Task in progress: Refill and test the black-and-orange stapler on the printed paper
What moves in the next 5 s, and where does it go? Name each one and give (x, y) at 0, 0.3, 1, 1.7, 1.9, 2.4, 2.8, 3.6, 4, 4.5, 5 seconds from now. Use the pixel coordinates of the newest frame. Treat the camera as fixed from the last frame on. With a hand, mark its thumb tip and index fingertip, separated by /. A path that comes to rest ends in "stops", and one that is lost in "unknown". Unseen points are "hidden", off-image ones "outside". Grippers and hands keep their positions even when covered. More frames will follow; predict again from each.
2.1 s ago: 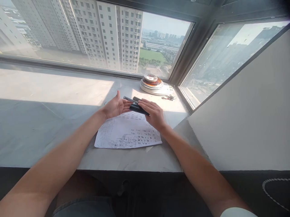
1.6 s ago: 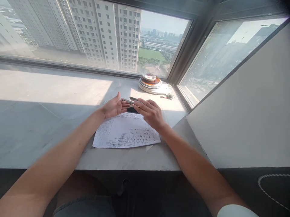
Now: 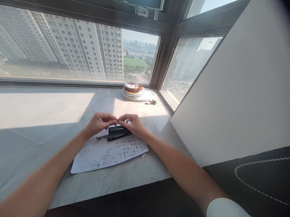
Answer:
black-and-orange stapler: (120, 132) (120, 132) (120, 132) (120, 131) (122, 127) (123, 123) stops
small strip of staples: (118, 122) (127, 112) (141, 108) (151, 113) stops
left hand: (118, 122)/(118, 122) (108, 111)/(111, 113) (87, 121)/(90, 117) (88, 114)/(91, 113) (90, 113)/(92, 113) (97, 114)/(97, 113) (101, 110)/(103, 112) (113, 120)/(115, 120) (115, 125)/(115, 125) (114, 126)/(113, 126) (114, 126)/(113, 126)
right hand: (118, 121)/(118, 122) (132, 113)/(131, 114) (142, 108)/(141, 111) (124, 137)/(120, 130) (124, 132)/(123, 127) (125, 128)/(125, 124) stops

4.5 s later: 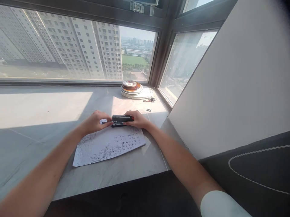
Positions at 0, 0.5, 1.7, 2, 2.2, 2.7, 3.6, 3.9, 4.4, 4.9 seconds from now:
black-and-orange stapler: (122, 120) (123, 120) (122, 119) (125, 115) (127, 114) (126, 118) (121, 122) (121, 122) (122, 122) (125, 114)
left hand: (113, 123)/(112, 124) (112, 124)/(112, 124) (109, 124)/(112, 120) (108, 122)/(113, 118) (108, 121)/(113, 119) (112, 124)/(114, 121) (114, 123)/(116, 119) (114, 124)/(116, 120) (114, 123)/(115, 123) (114, 119)/(114, 115)
right hand: (123, 124)/(124, 120) (123, 124)/(124, 120) (124, 122)/(124, 119) (128, 118)/(128, 115) (131, 117)/(130, 114) (129, 119)/(128, 117) (123, 126)/(122, 120) (123, 126)/(122, 120) (122, 126)/(123, 120) (125, 117)/(126, 112)

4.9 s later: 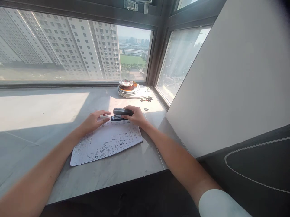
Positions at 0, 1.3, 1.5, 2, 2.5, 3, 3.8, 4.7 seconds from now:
black-and-orange stapler: (122, 114) (131, 109) (129, 111) (128, 115) (128, 117) (127, 117) (126, 118) (126, 119)
left hand: (111, 120)/(111, 115) (105, 117)/(107, 116) (105, 116)/(106, 116) (105, 115)/(106, 115) (110, 119)/(112, 117) (116, 130)/(123, 125) (116, 131)/(123, 127) (114, 133)/(123, 130)
right hand: (121, 117)/(123, 112) (132, 111)/(128, 107) (130, 112)/(126, 109) (123, 111)/(129, 118) (124, 109)/(130, 119) (124, 110)/(129, 119) (124, 112)/(128, 121) (124, 113)/(129, 121)

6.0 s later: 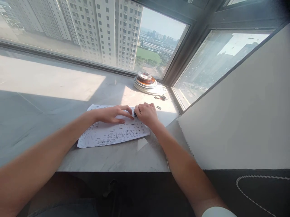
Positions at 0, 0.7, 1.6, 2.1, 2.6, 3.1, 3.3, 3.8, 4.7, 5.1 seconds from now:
black-and-orange stapler: (137, 113) (142, 113) (149, 108) (149, 107) (153, 109) (157, 110) stops
left hand: (125, 123)/(134, 121) (125, 123)/(133, 121) (127, 122)/(135, 118) (127, 121)/(137, 116) (128, 121)/(136, 115) (128, 120)/(135, 113) (128, 119)/(135, 111) (128, 118)/(135, 111) stops
right hand: (136, 107)/(140, 116) (134, 108)/(137, 113) (141, 109)/(148, 109) (141, 108)/(147, 109) (142, 105)/(140, 106) (136, 109)/(135, 111) stops

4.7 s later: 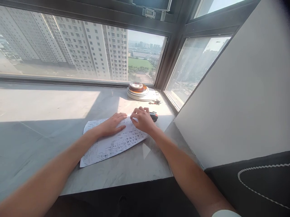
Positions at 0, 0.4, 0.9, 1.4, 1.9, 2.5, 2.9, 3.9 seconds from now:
black-and-orange stapler: (152, 116) (152, 116) (152, 116) (152, 116) (152, 116) (152, 116) (152, 116) (130, 120)
white paper with writing: (114, 140) (114, 140) (114, 140) (113, 140) (115, 142) (114, 142) (115, 143) (119, 145)
left hand: (125, 126)/(131, 118) (125, 126)/(132, 120) (125, 124)/(129, 118) (125, 123)/(129, 117) (126, 125)/(131, 120) (126, 126)/(132, 126) (127, 129)/(133, 130) (111, 112)/(115, 112)

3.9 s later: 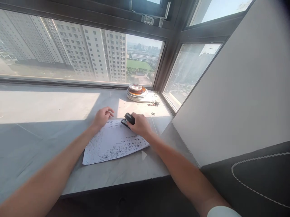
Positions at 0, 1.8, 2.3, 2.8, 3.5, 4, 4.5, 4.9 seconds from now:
black-and-orange stapler: (130, 121) (136, 130) (136, 130) (136, 130) (136, 130) (130, 125) stops
left hand: (111, 114)/(115, 113) (51, 120)/(53, 117) (43, 126)/(50, 122) (110, 113)/(115, 113) (118, 118)/(120, 119) (121, 116)/(124, 119) (118, 108)/(124, 116) (105, 104)/(119, 112)
right hand: (129, 121)/(133, 121) (102, 122)/(99, 117) (117, 123)/(113, 116) (130, 120)/(126, 116) (130, 115)/(133, 119) (129, 127)/(128, 124) (130, 117)/(125, 118) (137, 122)/(129, 117)

